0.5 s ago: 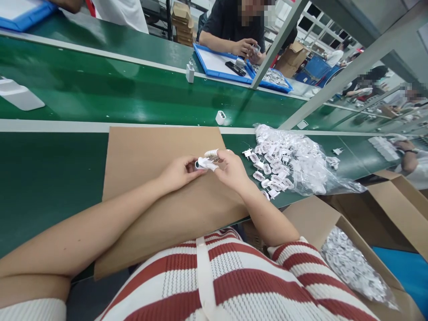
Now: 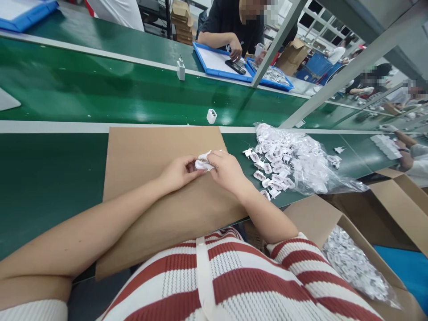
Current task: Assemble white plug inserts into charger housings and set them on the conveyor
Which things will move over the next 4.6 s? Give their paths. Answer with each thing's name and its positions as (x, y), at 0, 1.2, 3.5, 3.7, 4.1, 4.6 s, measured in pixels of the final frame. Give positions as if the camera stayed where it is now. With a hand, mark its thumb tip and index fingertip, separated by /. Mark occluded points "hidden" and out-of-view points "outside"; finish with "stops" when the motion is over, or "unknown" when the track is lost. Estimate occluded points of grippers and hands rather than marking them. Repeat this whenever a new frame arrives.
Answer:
white charger housing: (200, 165) (219, 172) (75, 89) (72, 90) (69, 91) (69, 91)
white two-pin plug insert: (205, 161) (237, 167) (73, 87) (62, 86) (46, 86) (46, 86)
white charger housing: (212, 116) (212, 116) (212, 116) (212, 116) (128, 105) (205, 167)
white two-pin plug insert: hidden hidden (246, 154) (251, 151) (241, 157) (219, 168)
left hand: (206, 171)/(202, 167) (215, 180)/(219, 167) (95, 106)/(87, 105) (103, 106)/(86, 69) (114, 109)/(107, 101) (207, 173)/(205, 168)
right hand: (215, 166)/(201, 162) (220, 184)/(234, 165) (252, 159)/(248, 150) (250, 152)/(249, 146) (259, 154)/(247, 149) (224, 170)/(225, 156)

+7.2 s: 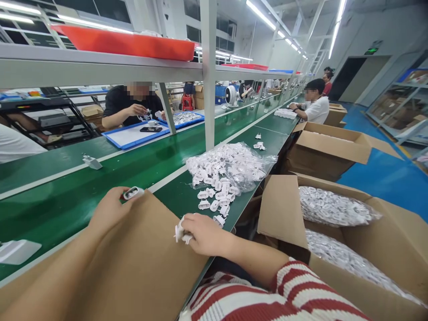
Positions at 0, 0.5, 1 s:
white charger housing: (133, 193) (133, 253) (135, 252)
white two-pin plug insert: (180, 233) (163, 244) (137, 245)
left hand: (137, 199)/(131, 194) (151, 250)/(150, 244) (151, 251)/(151, 245)
right hand: (189, 239)/(182, 239) (177, 239)/(165, 234) (157, 239)/(143, 241)

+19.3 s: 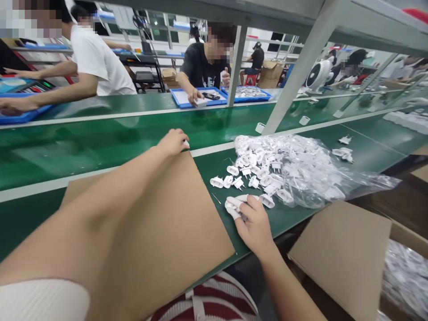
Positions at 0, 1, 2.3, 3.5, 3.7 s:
white charger housing: (186, 144) (175, 214) (178, 218) (174, 226) (173, 226)
white two-pin plug insert: (233, 206) (185, 211) (188, 209) (185, 217) (184, 218)
left hand: (190, 143)/(188, 143) (187, 219)/(190, 208) (187, 220)/(190, 211) (172, 216)/(192, 205) (172, 216)/(191, 207)
right hand: (239, 209)/(229, 205) (192, 212)/(184, 207) (201, 212)/(191, 211) (192, 228)/(188, 215) (190, 230)/(186, 216)

